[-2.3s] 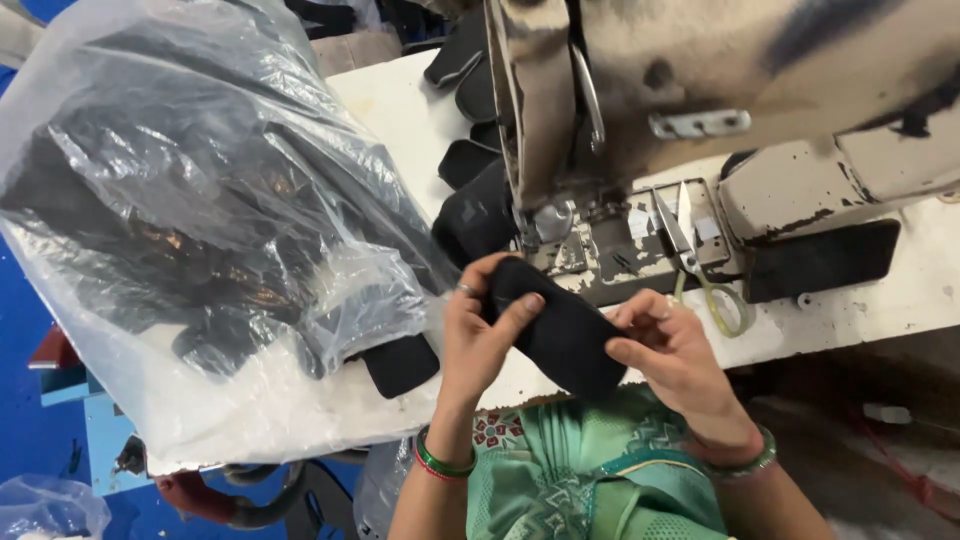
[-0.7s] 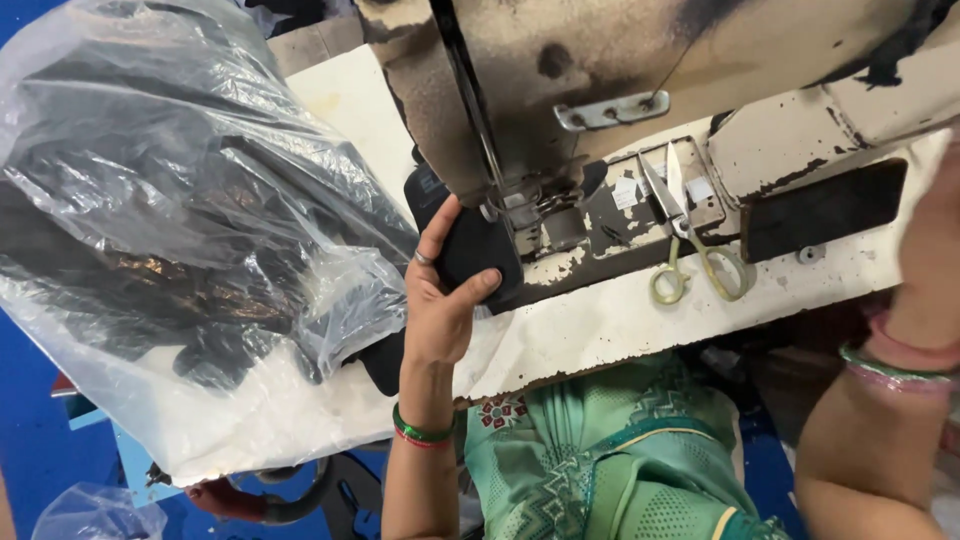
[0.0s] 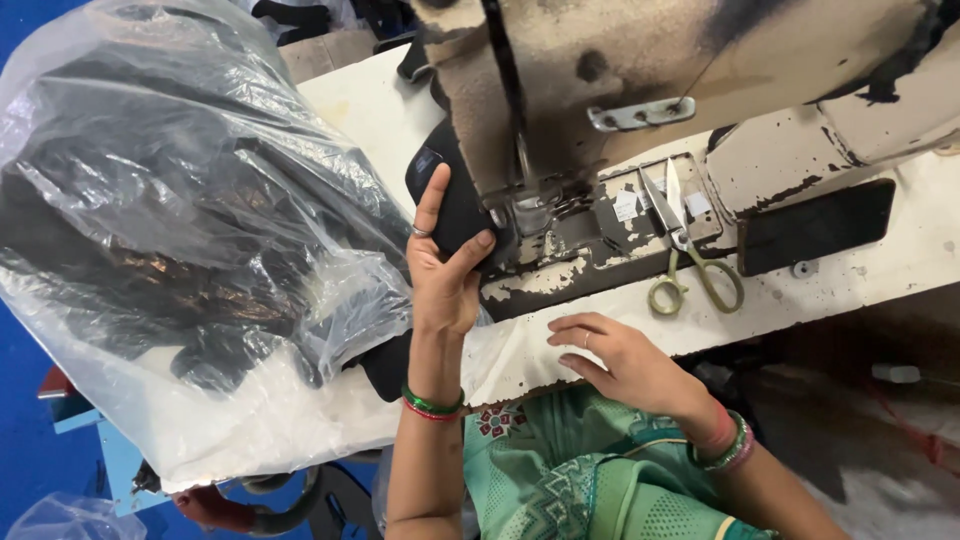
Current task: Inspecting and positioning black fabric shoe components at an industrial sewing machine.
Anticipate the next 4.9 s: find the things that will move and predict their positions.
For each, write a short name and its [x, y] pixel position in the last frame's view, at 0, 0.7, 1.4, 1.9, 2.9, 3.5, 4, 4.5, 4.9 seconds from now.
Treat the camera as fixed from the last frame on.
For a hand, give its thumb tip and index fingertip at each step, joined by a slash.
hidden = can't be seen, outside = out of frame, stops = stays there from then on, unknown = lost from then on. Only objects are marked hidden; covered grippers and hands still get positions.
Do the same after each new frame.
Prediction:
black fabric shoe tongue: [458, 202] [436, 242] [450, 230] [474, 258] [474, 263] [463, 246] [451, 216] [488, 224] [488, 224]
black fabric shoe tongue: [389, 368] [389, 368] [389, 368] [389, 368] [389, 368] [389, 368] [389, 368] [389, 368] [430, 357]
left hand: [498, 240]/[452, 170] [481, 261]/[438, 215] [432, 252]/[372, 228] [465, 302]/[442, 280] [493, 304]/[453, 273] [490, 282]/[438, 262] [478, 256]/[424, 227] [431, 328]/[430, 318] [458, 370]/[412, 331]
right hand: [565, 365]/[551, 345] [506, 261]/[512, 275] [509, 230]/[512, 257] [508, 254]/[502, 250] [519, 256]/[519, 244] [574, 241]/[574, 218] unknown

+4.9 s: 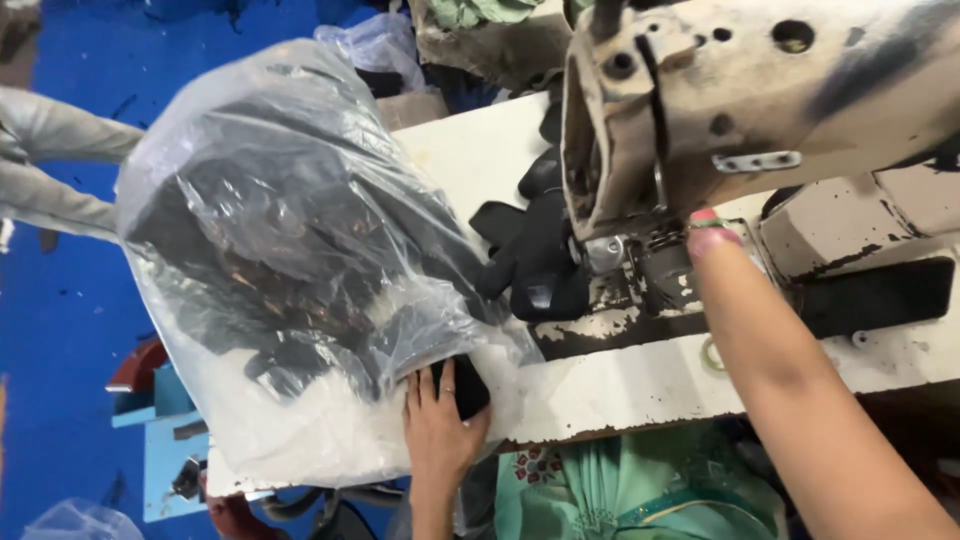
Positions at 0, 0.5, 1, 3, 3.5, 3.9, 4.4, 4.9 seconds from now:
black fabric shoe tongue: [462, 386] [593, 375] [641, 375] [543, 262] [535, 248] [529, 247] [527, 268] [502, 271]
left hand: [484, 403]/[443, 360] [547, 382]/[542, 348] [615, 340]/[603, 311] [563, 314]/[537, 251] [557, 294]/[531, 234] [561, 293]/[516, 233] [555, 299]/[537, 262] [475, 289]/[428, 268]
right hand: [641, 228]/[646, 207] [628, 393]/[635, 345] [693, 390]/[703, 378] unknown

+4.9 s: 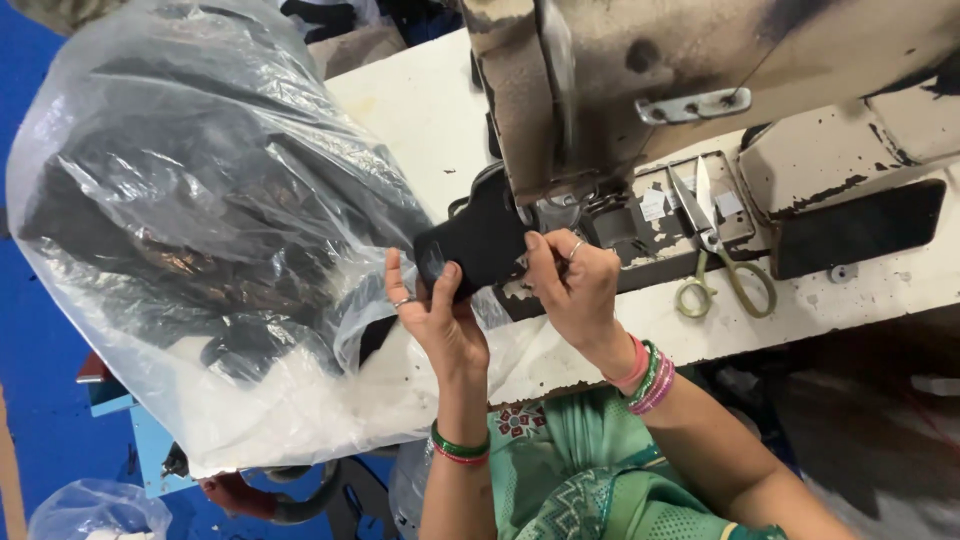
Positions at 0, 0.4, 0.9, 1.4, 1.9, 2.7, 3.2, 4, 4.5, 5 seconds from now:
black fabric shoe tongue: [473, 249] [571, 284] [519, 242] [519, 255] [526, 251] [496, 220] [514, 194] [527, 200] stops
black fabric shoe tongue: hidden hidden hidden hidden hidden hidden hidden hidden [554, 404] [605, 339]
left hand: [448, 267]/[398, 246] [545, 308]/[534, 279] [505, 274]/[503, 253] [506, 286]/[495, 255] [531, 290]/[502, 260] [511, 262]/[458, 229] [531, 241]/[480, 196] [455, 280]/[420, 267] [490, 415]/[513, 397] [570, 328]/[568, 299]
right hand: [534, 234]/[535, 259] [610, 284]/[599, 291] [674, 205]/[684, 191] [547, 251]/[548, 241] [559, 232]/[581, 214] [663, 143]/[677, 118] unknown

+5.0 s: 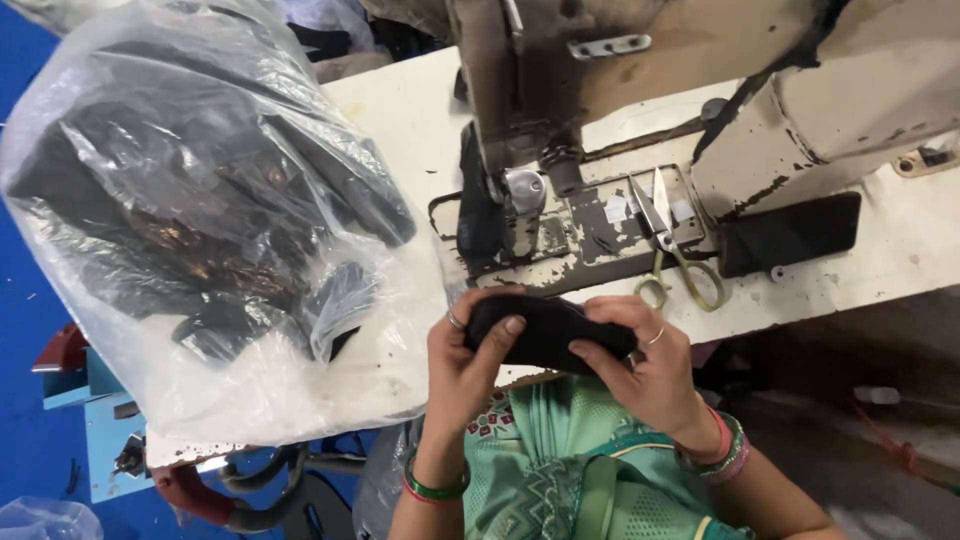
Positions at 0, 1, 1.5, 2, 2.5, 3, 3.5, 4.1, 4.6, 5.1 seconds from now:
black fabric shoe tongue: [549, 332] [484, 238] [468, 223] [468, 219] [459, 203] [439, 202] [452, 233] [452, 229] [477, 246] [478, 239]
left hand: [517, 320]/[516, 294] [467, 197]/[435, 160] [486, 251]/[467, 210] [493, 262]/[465, 195] [483, 236]/[458, 171] [490, 241]/[435, 186] [489, 256]/[467, 222] [429, 247]/[383, 228] [467, 270]/[469, 255] [496, 274]/[467, 263]
right hand: [578, 343]/[591, 312] [525, 274]/[555, 255] [701, 223]/[724, 185] unknown

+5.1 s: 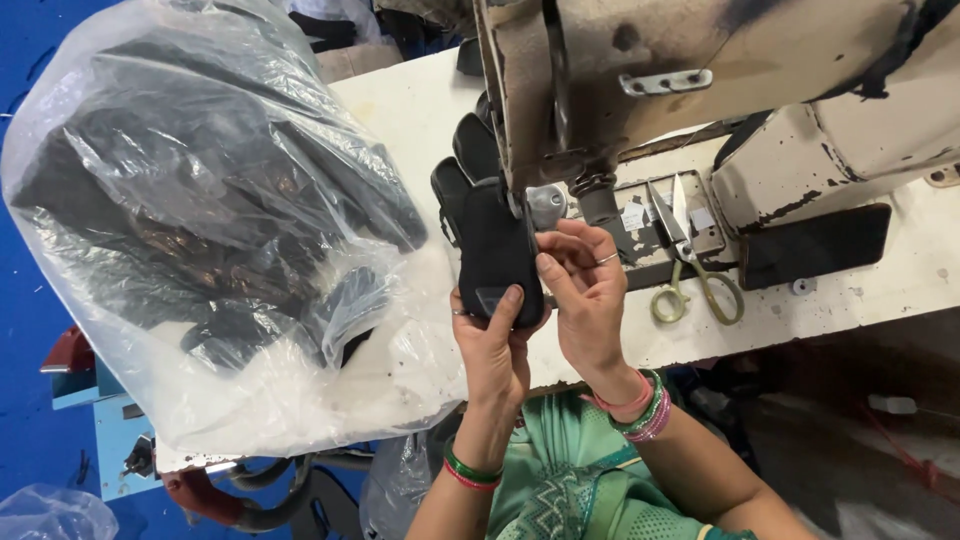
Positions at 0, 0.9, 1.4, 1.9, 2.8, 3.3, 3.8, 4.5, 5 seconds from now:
black fabric shoe tongue: [498, 255] [460, 196] [480, 196] stops
black fabric shoe tongue: hidden hidden [377, 301] [416, 402] [558, 358] [548, 310] [504, 240] [488, 230] [483, 220]
left hand: [516, 291]/[485, 277] [477, 223]/[441, 196] [393, 322]/[398, 317] [381, 377]/[380, 370] [535, 347]/[526, 321] [520, 270]/[512, 263] [489, 187]/[485, 186] [503, 271]/[488, 222] [511, 277]/[484, 208]

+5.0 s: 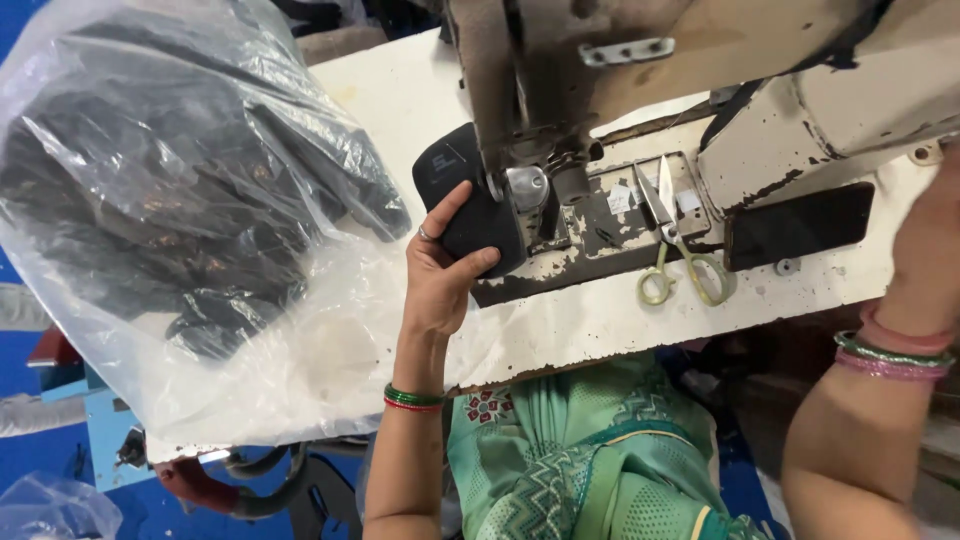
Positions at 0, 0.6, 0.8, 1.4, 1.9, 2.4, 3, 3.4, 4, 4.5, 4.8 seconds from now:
black fabric shoe tongue: [468, 201] [446, 162] [439, 163] [449, 244] [442, 238] [451, 248] [433, 231] [459, 251] [482, 243] [469, 218] [456, 195]
left hand: [496, 258]/[468, 189] [485, 214]/[452, 144] [485, 205]/[442, 146] [500, 259]/[477, 223] [481, 249]/[475, 226] [491, 253]/[481, 232] [417, 243]/[353, 220] [443, 266]/[424, 236] [495, 282]/[456, 266] [484, 257]/[445, 245] [469, 232]/[421, 213]
right hand: [938, 144]/[915, 123] [639, 291]/[640, 279] [619, 300]/[619, 288] [520, 238]/[512, 236] [519, 233]/[507, 234] [518, 247]/[512, 252] [505, 227]/[502, 243] [520, 233]/[511, 243] [524, 239]/[530, 214] [545, 243]/[547, 217] [779, 167]/[781, 155]

